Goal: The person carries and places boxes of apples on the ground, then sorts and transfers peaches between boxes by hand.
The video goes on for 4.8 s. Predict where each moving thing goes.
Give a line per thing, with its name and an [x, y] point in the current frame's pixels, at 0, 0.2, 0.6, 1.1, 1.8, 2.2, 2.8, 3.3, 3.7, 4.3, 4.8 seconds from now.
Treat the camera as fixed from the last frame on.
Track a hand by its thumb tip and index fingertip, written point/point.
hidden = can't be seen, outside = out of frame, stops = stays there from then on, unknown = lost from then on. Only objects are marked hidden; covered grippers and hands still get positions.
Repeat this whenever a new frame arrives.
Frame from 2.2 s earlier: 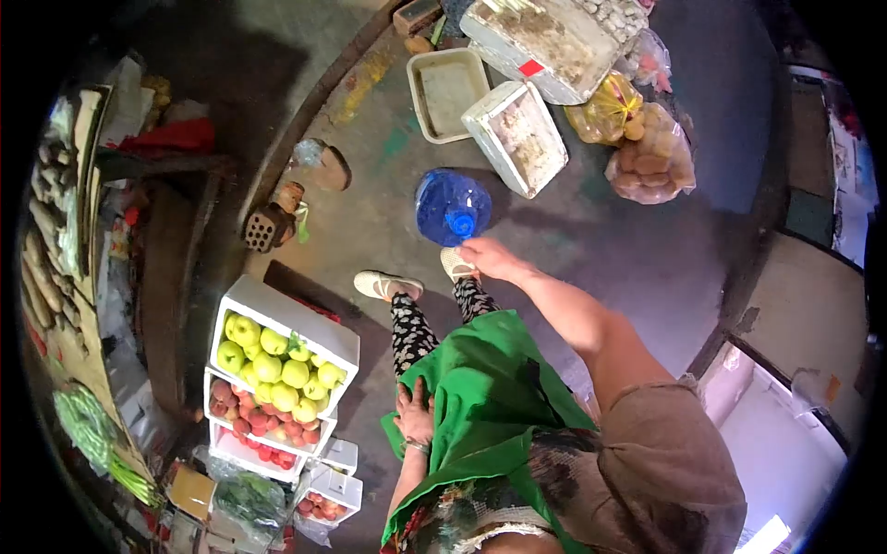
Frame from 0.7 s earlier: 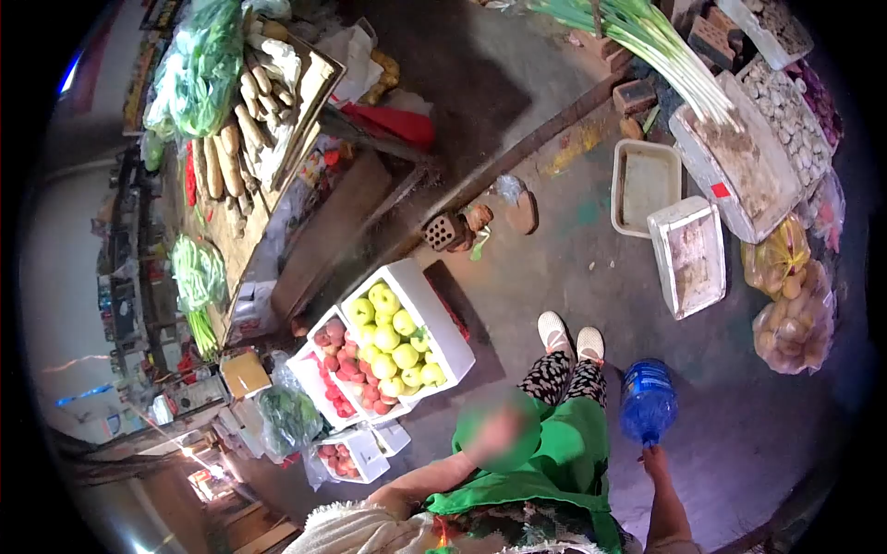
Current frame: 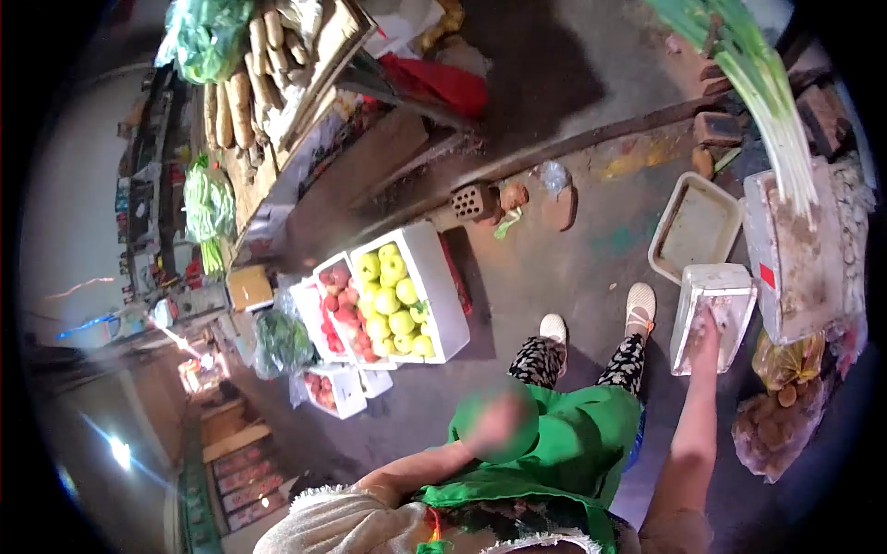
dirty empty foam box: [711, 319] [710, 312] [710, 322] [613, 284] [499, 345] [507, 320] [511, 294] [503, 287] [506, 286] [498, 289] [511, 292]
perforated brick: [473, 202] [473, 202] [473, 202] [473, 202] [473, 202] [473, 202] [466, 206] [439, 212] [433, 193] stops
left hand: [519, 421]/[522, 399] [535, 433]/[533, 412] [557, 442]/[551, 422] [561, 430]/[556, 412] [463, 418]/[471, 407] [475, 377]/[492, 368] [494, 325]/[498, 342] [483, 323]/[493, 335] [486, 323]/[498, 332] [479, 318]/[485, 334] [487, 320]/[496, 336]
right hand: [708, 311]/[702, 304] [713, 273]/[710, 275] [718, 310]/[719, 304] [603, 325]/[610, 286] [520, 280]/[513, 289] [499, 245]/[505, 233] [478, 220]/[457, 191] [435, 216]/[434, 189] [441, 210]/[444, 177] [494, 206]/[485, 184] [549, 217]/[530, 201]

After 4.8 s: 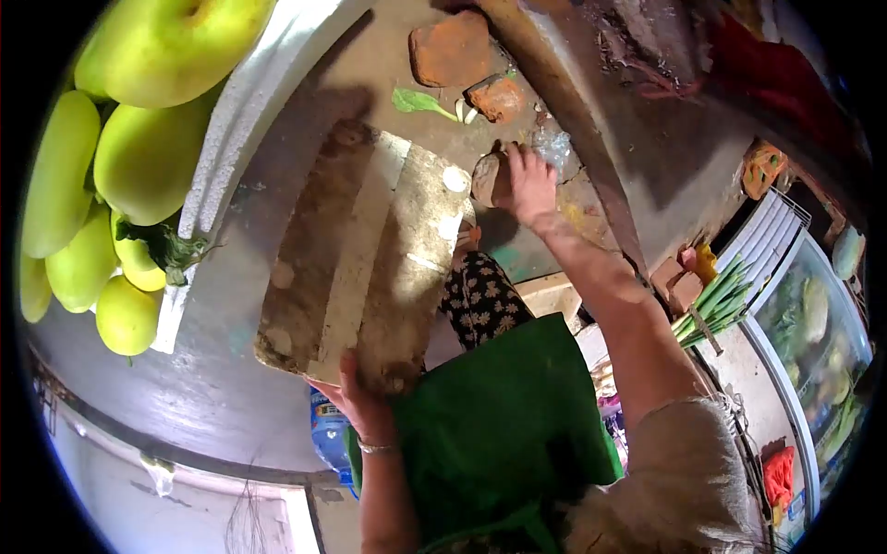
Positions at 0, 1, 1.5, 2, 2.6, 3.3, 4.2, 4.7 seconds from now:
dirty empty foam box: [363, 255] [357, 257] [355, 263] [359, 261] [358, 258] [363, 212] [365, 149] [361, 149]
flat rounded brick piece: [496, 180] outside outside stops
small orange brick fragment: [498, 97] [498, 97] [498, 97] [538, 152] [543, 165] stops
squarish orange half brick: [452, 50] [452, 50] [452, 50] [452, 50] [427, 67] [467, 62] stops
left hand: [345, 356]/[307, 345] [339, 361]/[289, 347] [344, 366]/[292, 352] [343, 361]/[298, 349] [338, 360]/[301, 346] [313, 322]/[296, 293] [312, 229]/[292, 224] [303, 227]/[283, 227]
right hand: [503, 194]/[510, 146] outside [504, 105]/[495, 55] [540, 163]/[535, 138] [431, 94]/[450, 29] [448, 130]/[466, 121] [457, 74]/[492, 64] [455, 75]/[487, 66]

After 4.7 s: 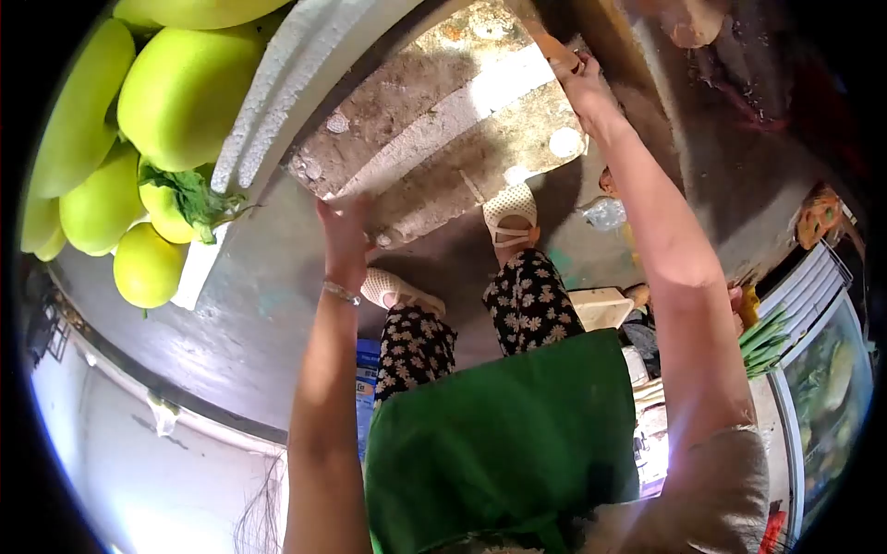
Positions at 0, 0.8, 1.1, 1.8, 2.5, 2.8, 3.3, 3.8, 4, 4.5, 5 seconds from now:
left hand: [361, 198]/[338, 194] [401, 346]/[353, 307] [419, 484]/[400, 466] [401, 527]/[397, 505] [435, 544]/[432, 509] outside unknown
right hand: [546, 65]/[577, 62] [526, 221]/[562, 135] [514, 517]/[541, 458] [532, 536]/[536, 513] outside outside [756, 479]/[770, 461] [818, 437]/[823, 418] [846, 407]/[850, 389] unknown

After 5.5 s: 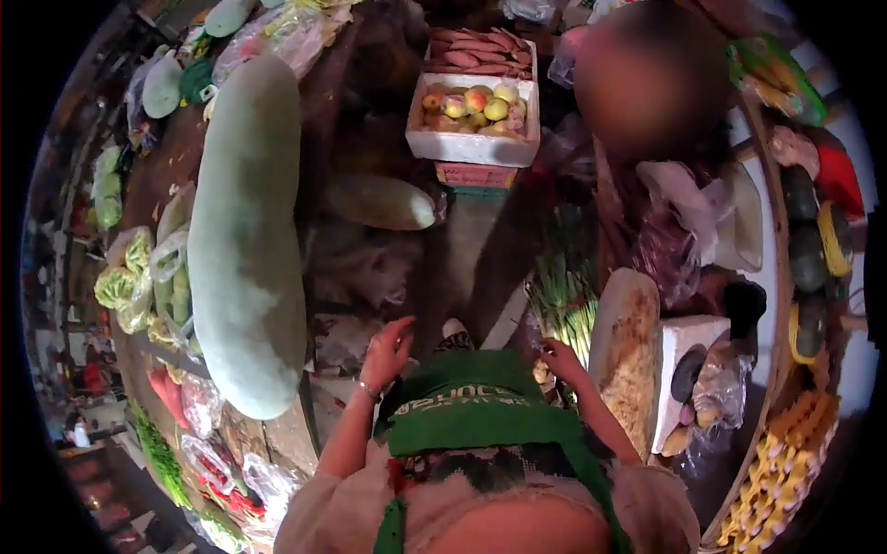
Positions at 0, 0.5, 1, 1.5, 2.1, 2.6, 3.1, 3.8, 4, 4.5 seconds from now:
foam box of red-yellow apples: [474, 118] [474, 118] [468, 128] [477, 159] [410, 273] [449, 430] [481, 528] outside outside outside
left hand: [410, 337]/[411, 317] [424, 171]/[419, 161] [407, 155]/[404, 147] [429, 194]/[422, 196] [408, 329]/[405, 341] [523, 463]/[522, 468] [572, 510]/[575, 508] outside outside outside
right hand: [539, 355]/[540, 341] [539, 155]/[547, 148] [527, 126]/[532, 131] [533, 145]/[537, 142] [450, 198]/[440, 194] [400, 339]/[392, 342] [404, 496]/[398, 495] outside outside outside

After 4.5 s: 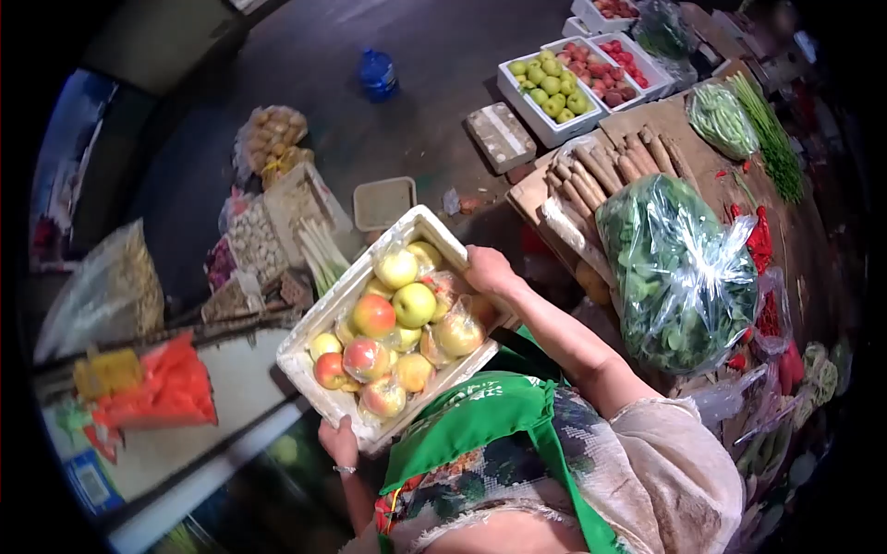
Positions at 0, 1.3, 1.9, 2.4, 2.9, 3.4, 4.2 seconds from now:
foam box of red-yellow apples: [396, 330] [425, 69] [416, 11] [458, 5] [461, 34] stops
left hand: [347, 416]/[340, 408] [355, 58]/[350, 59] [361, 10]/[361, 10] outside [429, 23]/[428, 24] [417, 23]/[421, 20] [440, 19]/[444, 22]
right hand: [464, 271]/[467, 262] [501, 87]/[506, 87] [472, 10]/[475, 14] [502, 7]/[506, 11] [491, 37]/[494, 40] [479, 27]/[487, 32] [509, 8]/[513, 14]

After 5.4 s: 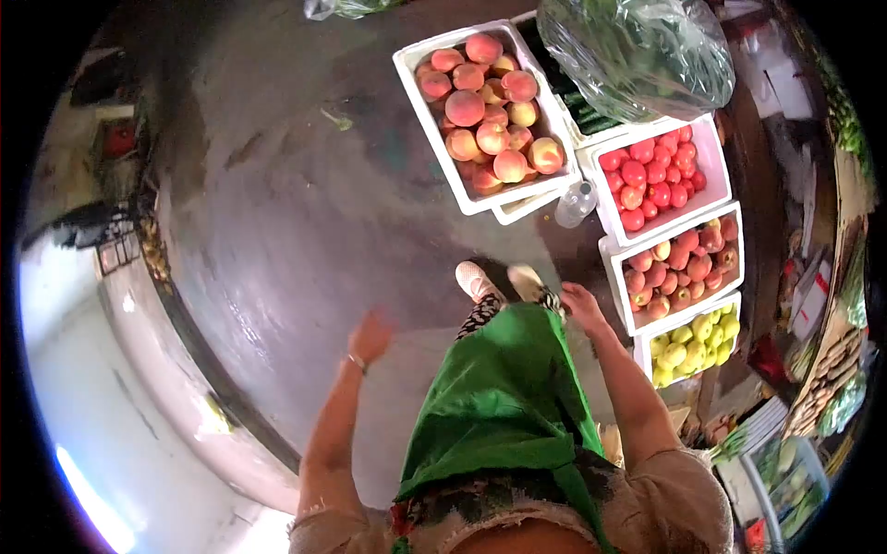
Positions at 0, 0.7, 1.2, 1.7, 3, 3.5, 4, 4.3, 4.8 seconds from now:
white foam box of peaches: [485, 115] [486, 118] [485, 119] [478, 134] [574, 315] stops
yellow-green and red peach: [546, 155] [546, 155] [546, 155] [546, 155] [546, 155] [546, 155] [616, 352] [648, 332] [648, 316]
red-orange peach: [518, 86] [518, 86] [518, 86] [518, 86] [518, 86] [518, 86] [518, 86] [518, 86] [603, 311]
left hand: [389, 338]/[388, 316] [416, 69]/[418, 44] [451, 45]/[460, 43] [398, 60]/[405, 57] [560, 275]/[562, 271] [553, 271]/[558, 264] [556, 272]/[560, 266] [556, 277]/[563, 271] [571, 285]/[591, 293]
right hand: [560, 295]/[561, 288] [530, 185]/[525, 186] [535, 185]/[539, 194] [535, 196]/[544, 197] [595, 357]/[593, 358] [606, 360]/[616, 368] [606, 346]/[620, 356] [638, 327]/[654, 339] [591, 310]/[612, 316]

